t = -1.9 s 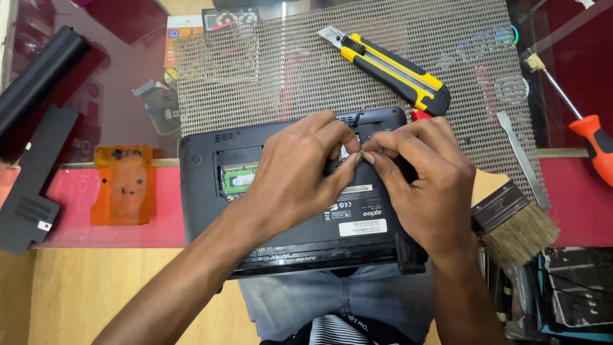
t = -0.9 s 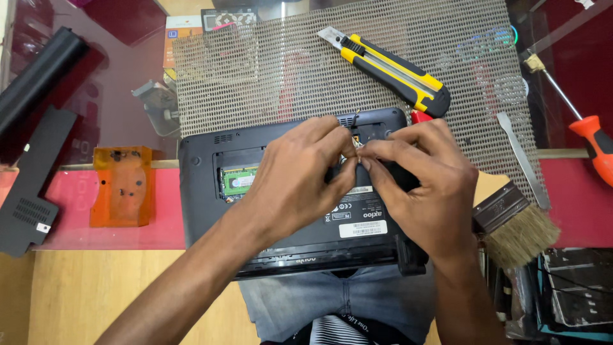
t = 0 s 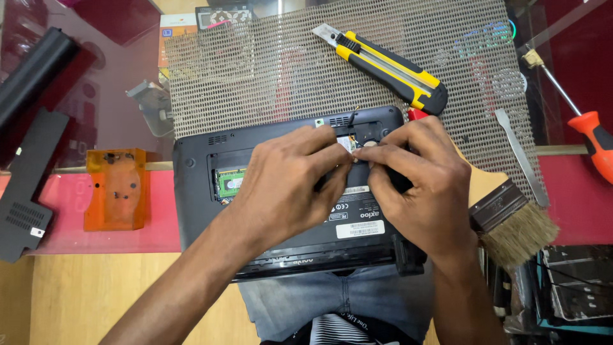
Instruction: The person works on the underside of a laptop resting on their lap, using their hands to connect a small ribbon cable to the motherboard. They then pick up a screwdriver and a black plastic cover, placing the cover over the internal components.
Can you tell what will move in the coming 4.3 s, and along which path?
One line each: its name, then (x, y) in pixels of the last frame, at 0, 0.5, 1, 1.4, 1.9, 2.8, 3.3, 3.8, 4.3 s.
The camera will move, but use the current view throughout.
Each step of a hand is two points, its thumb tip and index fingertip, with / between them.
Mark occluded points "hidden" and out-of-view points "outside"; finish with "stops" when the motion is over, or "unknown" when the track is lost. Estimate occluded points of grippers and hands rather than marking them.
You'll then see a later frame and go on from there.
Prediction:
left hand: (344, 165)/(337, 176) (345, 165)/(331, 178) (351, 169)/(337, 168) (345, 168)/(340, 161) (346, 167)/(345, 161) (344, 171)/(334, 174) (340, 173)/(342, 173) stops
right hand: (378, 156)/(355, 154) (366, 151)/(365, 150) (356, 160)/(361, 152) (361, 156)/(360, 149) (363, 161)/(358, 156) (364, 158)/(367, 154) (363, 158)/(368, 155) stops

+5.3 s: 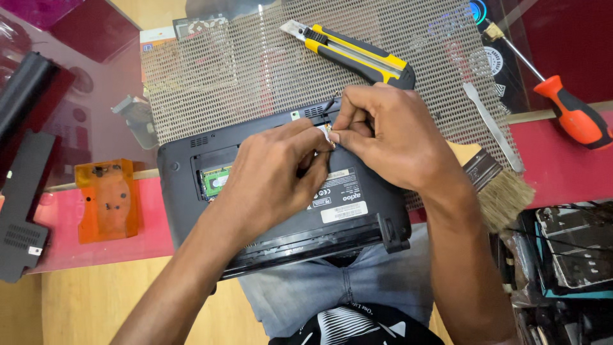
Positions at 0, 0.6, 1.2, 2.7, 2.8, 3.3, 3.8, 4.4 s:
thin black cable: (329, 140) (333, 140) (333, 140) (332, 139) (324, 138) (314, 140) (315, 137) (320, 130)
left hand: (323, 159)/(317, 165) (328, 153)/(335, 152) (326, 156)/(335, 155) (318, 157)/(329, 155) (311, 143)/(321, 142) (299, 126)/(304, 125) (308, 128)/(314, 127) (332, 140)/(321, 127)
right hand: (336, 141)/(346, 143) (340, 142)/(344, 137) (338, 142)/(348, 142) (340, 130)/(343, 130) (331, 143)/(340, 135) (335, 153)/(343, 153) (330, 129)/(333, 122) (316, 125)/(332, 132)

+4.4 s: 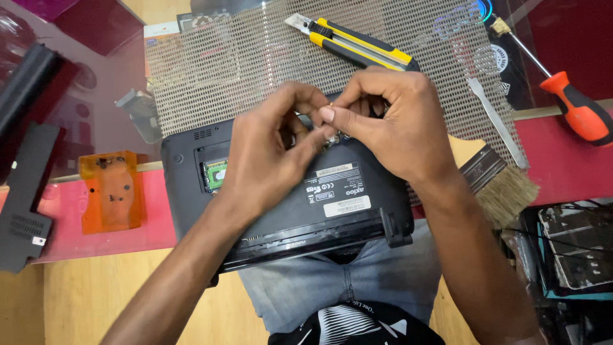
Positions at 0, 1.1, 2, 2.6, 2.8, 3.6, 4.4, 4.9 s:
left hand: (336, 132)/(326, 118) (327, 140)/(320, 144) (327, 137)/(319, 134) (324, 142)/(320, 137) (325, 139)/(319, 136) (326, 139)/(321, 136) (324, 144)/(318, 141) (312, 142)/(318, 142)
right hand: (321, 117)/(337, 124) (337, 117)/(331, 107) (337, 127)/(329, 119) (344, 123)/(335, 120) (344, 123)/(333, 124) (339, 122)/(338, 117) (346, 125)/(335, 122) (344, 126)/(335, 124)

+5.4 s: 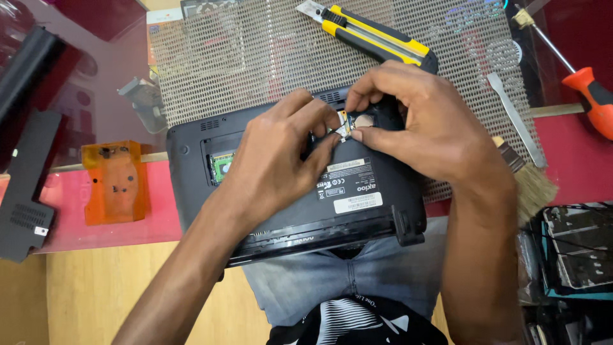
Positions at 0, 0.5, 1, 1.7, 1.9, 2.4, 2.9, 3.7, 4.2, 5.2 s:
left hand: (336, 144)/(335, 135) (319, 134)/(331, 141) (311, 148)/(338, 146) (334, 142)/(332, 139) (323, 146)/(332, 142) (325, 149)/(339, 147) (323, 150)/(337, 146) (326, 148)/(330, 134) (328, 148)/(329, 136) (322, 147)/(331, 146)
right hand: (363, 137)/(352, 116) (357, 135)/(348, 142) (356, 132)/(348, 142) (363, 128)/(349, 138) (366, 129)/(348, 140) (370, 124)/(351, 137) (369, 130)/(353, 137) (373, 126)/(349, 139) (376, 122)/(359, 129) (372, 123)/(357, 137)

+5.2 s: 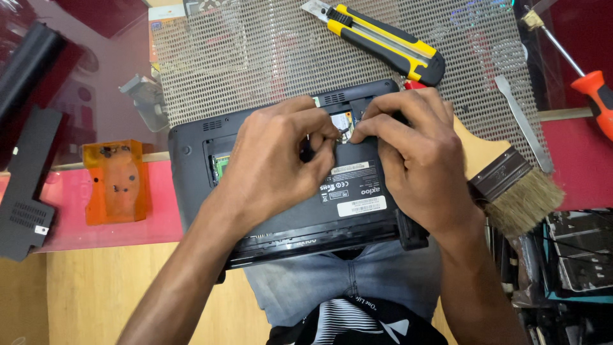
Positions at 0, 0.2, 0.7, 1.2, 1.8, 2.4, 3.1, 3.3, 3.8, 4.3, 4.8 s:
left hand: (324, 151)/(334, 150) (325, 159)/(337, 157) (333, 152)/(332, 140) (324, 157)/(341, 150) (311, 156)/(332, 150) (317, 146)/(331, 141) (320, 148)/(335, 144) (318, 147)/(330, 139) (323, 145)/(327, 141) (325, 143)/(330, 134) (331, 151)/(331, 139)
right hand: (376, 127)/(360, 141) (376, 128)/(358, 143) (371, 135)/(356, 147) (372, 137)/(356, 140) (370, 135)/(350, 142) (376, 134)/(353, 143) (368, 134)/(350, 141) (365, 136)/(348, 144) (366, 134)/(346, 140) (353, 148)/(354, 135) (354, 137)/(357, 135)

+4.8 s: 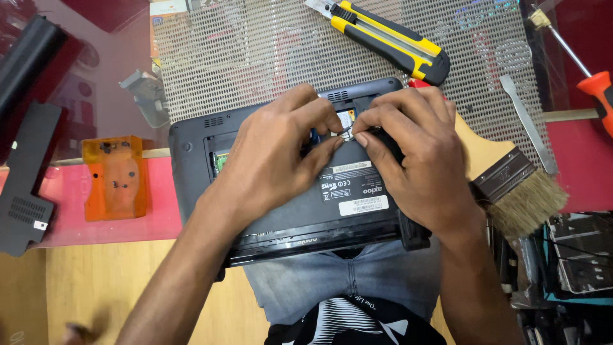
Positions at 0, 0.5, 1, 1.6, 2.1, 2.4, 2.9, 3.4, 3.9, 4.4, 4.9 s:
left hand: (334, 149)/(335, 138) (328, 149)/(343, 140) (326, 152)/(341, 143) (323, 152)/(345, 148) (324, 151)/(335, 154) (327, 148)/(342, 151) (330, 141)/(342, 134) (335, 138)/(340, 136) (326, 147)/(339, 140) (340, 139)/(338, 135) (325, 151)/(345, 147)

